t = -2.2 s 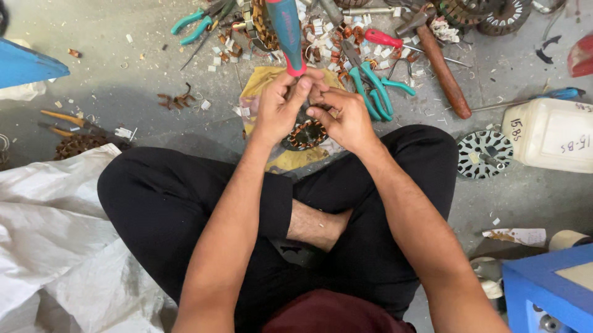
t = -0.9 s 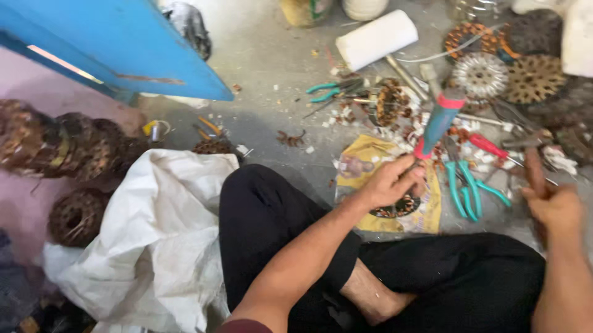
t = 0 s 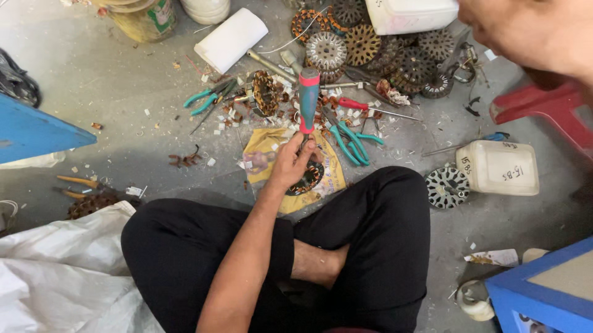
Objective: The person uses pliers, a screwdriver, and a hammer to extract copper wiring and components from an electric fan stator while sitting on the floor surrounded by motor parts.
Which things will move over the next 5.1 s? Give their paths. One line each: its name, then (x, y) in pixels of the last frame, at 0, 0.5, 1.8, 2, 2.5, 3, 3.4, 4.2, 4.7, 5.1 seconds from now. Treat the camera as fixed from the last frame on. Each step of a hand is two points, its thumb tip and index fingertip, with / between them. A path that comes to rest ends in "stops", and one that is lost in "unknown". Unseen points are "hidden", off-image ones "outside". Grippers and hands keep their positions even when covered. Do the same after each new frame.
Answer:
teal and red screwdriver: (308, 116) (310, 117) (315, 124) (318, 120) (317, 130) (317, 132) (309, 123) (378, 116) (347, 113) (343, 112)
wooden-handled hammer: (542, 74) (453, 84) (494, 84) (457, 90) (486, 97) (425, 93) (345, 98) (411, 102) (376, 96) (367, 99)
left hand: (314, 144)/(316, 145) (314, 145)/(315, 146) (318, 149)/(320, 148) (320, 147)/(319, 149) (320, 155)/(318, 156) (316, 157)/(315, 156) (299, 156)/(303, 158) (304, 161)/(302, 162) (298, 161)/(301, 158) (297, 161)/(303, 156)
right hand: (445, 5)/(448, 12) (395, 58)/(423, 52) (397, 72)/(422, 74) (396, 80)/(421, 81) (385, 106)/(411, 106) (397, 105)/(423, 99) (305, 126)/(326, 109) (379, 111)/(397, 98) (342, 116)/(360, 103) (338, 115)/(357, 96)

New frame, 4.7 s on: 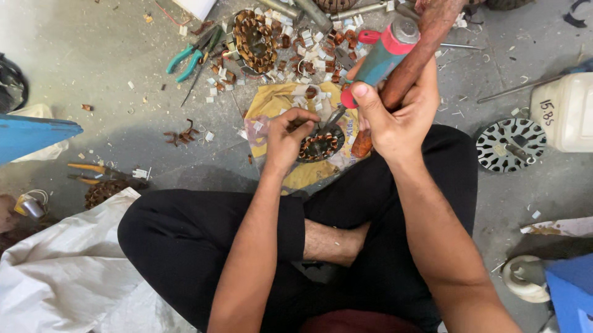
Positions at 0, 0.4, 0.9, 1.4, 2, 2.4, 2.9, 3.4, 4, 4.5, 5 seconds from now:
teal and red screwdriver: (368, 76) (362, 75) (336, 72) (319, 70) (353, 74) (358, 81) (357, 74) (350, 87) (338, 94) (331, 80) (443, 89)
wooden-handled hammer: (410, 67) (401, 70) (370, 62) (354, 46) outside outside outside (571, 3) (380, 74) (357, 64) (484, 93)
copper-wound fan stator: (321, 142) (319, 143) (320, 144) (326, 150) (326, 150) (326, 150) (326, 150) (326, 150) (322, 156) (320, 155) (327, 147)
left hand: (312, 125)/(315, 121) (310, 126)/(317, 120) (311, 124)/(325, 114) (327, 119)/(330, 123) (342, 119)/(343, 125) (343, 122)/(346, 126) (343, 121)/(348, 125) (344, 132)/(347, 124) (318, 131)/(334, 116) (306, 136)/(321, 134) (318, 124)/(317, 130)
right hand: (359, 83)/(391, 55) (353, 82)/(387, 44) (325, 83)/(363, 38) (318, 80)/(344, 53) outside/(583, 12) outside (527, 52)/(516, 38) outside/(586, 22) (330, 109)/(363, 75) (323, 79)/(349, 59) (436, 92)/(463, 69)

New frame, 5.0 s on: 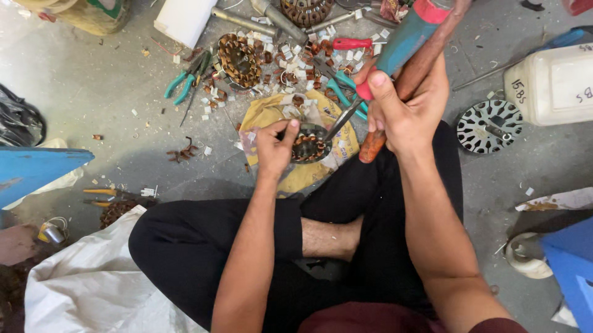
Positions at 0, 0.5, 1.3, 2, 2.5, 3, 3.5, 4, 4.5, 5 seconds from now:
teal and red screwdriver: (385, 68) (337, 77) (317, 72) (326, 77) (331, 71) (342, 76) (335, 78) (332, 84) (327, 85) (394, 71)
wooden-handled hammer: (419, 67) (367, 65) (344, 57) (405, 18) outside (464, 26) outside (528, 57) (348, 63) (426, 71)
left hand: (297, 122)/(298, 129) (289, 124)/(300, 120) (300, 127)/(311, 113) (324, 119)/(325, 121) (326, 119)/(331, 123) (333, 124)/(336, 127) (332, 126)/(334, 125) (332, 130)/(333, 123) (310, 132)/(323, 114) (317, 128)/(315, 127)
right hand: (375, 71)/(400, 49) (327, 84)/(349, 56) (306, 85)/(327, 51) (403, 35)/(403, 36) outside (471, 56)/(469, 48) outside/(501, 44) outside (315, 91)/(335, 67) (388, 71)/(417, 46)

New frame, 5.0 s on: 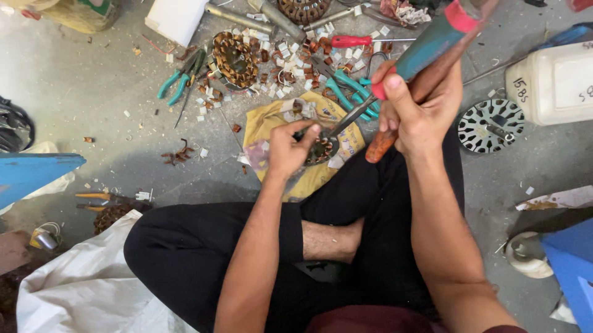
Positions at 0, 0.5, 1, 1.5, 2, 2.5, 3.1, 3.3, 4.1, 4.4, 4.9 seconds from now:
teal and red screwdriver: (398, 74) (358, 79) (347, 80) (337, 83) (328, 80) (306, 78) (339, 75) (331, 68) (332, 73) (330, 77) (338, 84)
wooden-handled hammer: (434, 74) (388, 70) (377, 68) (365, 71) (355, 69) (345, 57) (464, 19) (569, 96) (501, 50) (487, 62) outside
left hand: (317, 128)/(314, 127) (299, 131)/(310, 122) (304, 123)/(305, 128) (301, 127)/(308, 121) (315, 126)/(322, 120) (316, 121)/(324, 126) (330, 118)/(338, 120) (329, 115)/(338, 119) (337, 121)/(346, 120) (338, 124)/(347, 121) (341, 132)/(346, 122)
right hand: (393, 74)/(424, 46) (345, 91)/(368, 58) (333, 92)/(359, 59) (324, 98)/(346, 62) (315, 98)/(337, 55) (335, 80)/(337, 60) outside/(466, 22) outside (491, 11)/(522, 45) outside/(510, 43) outside

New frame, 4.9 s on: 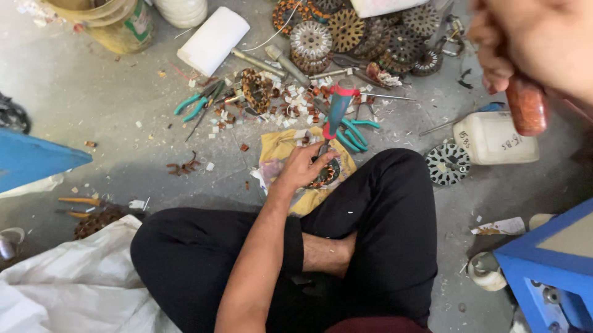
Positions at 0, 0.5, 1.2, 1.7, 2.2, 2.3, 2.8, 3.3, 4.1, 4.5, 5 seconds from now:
teal and red screwdriver: (334, 120) (336, 118) (360, 144) (392, 117) (355, 116) (350, 116) (340, 112) (330, 106) (317, 107) (324, 106) (331, 102)
wooden-handled hammer: (519, 79) (360, 110) (389, 137) (421, 115) (385, 107) (379, 108) (366, 104) (351, 100) (340, 96) (446, 81) (524, 52)
copper-wound fan stator: (321, 170) (321, 177) (320, 167) (316, 159) (318, 161) stops
left hand: (335, 156)/(337, 150) (317, 160)/(327, 148) (316, 154)/(319, 151) (300, 148)/(302, 144) (308, 145)/(308, 147) (310, 145)/(309, 148) (310, 146)/(312, 146) (313, 140)/(317, 136) (323, 139)/(321, 138) (326, 135)/(329, 142) (331, 135)/(335, 140)
right hand: (477, 6)/(471, 42) (331, 128)/(349, 110) (347, 145)/(360, 134) (385, 118)/(398, 114) (342, 123)/(357, 112) (337, 124)/(352, 111) (328, 120)/(346, 104) (320, 117)/(333, 102) (314, 116)/(325, 94) (427, 56)/(423, 72) (419, 55)/(439, 70)

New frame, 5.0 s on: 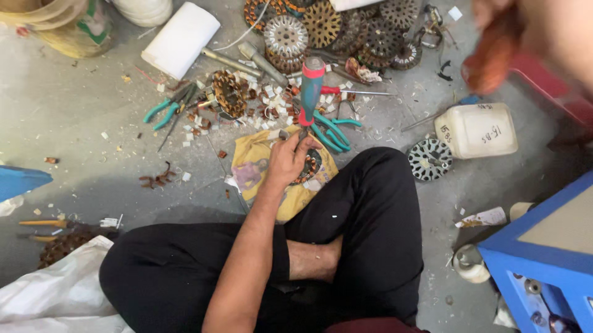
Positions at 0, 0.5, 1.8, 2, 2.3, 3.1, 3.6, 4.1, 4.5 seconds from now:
teal and red screwdriver: (309, 104) (299, 104) (305, 117) (299, 115) (313, 139) (374, 113) (337, 115) (329, 119) (311, 109)
wooden-handled hammer: (496, 46) (409, 74) (347, 85) (321, 99) (338, 121) (413, 103) (366, 100) (358, 102) (335, 92)
left hand: (312, 138)/(316, 142) (310, 139)/(315, 142) (304, 159)/(313, 150) (295, 163)/(308, 153) (298, 159)/(304, 150) (289, 152)/(291, 152) (285, 156)/(294, 151) (286, 154)/(297, 148) (292, 150)/(299, 140)
right hand: (391, 54)/(413, 67) (400, 61)/(426, 72) (309, 113)/(336, 82) (293, 125)/(312, 103) (305, 150)/(324, 114) (368, 112)/(395, 97) (326, 121)/(349, 97) (318, 129)/(340, 105) (303, 120)/(322, 92)

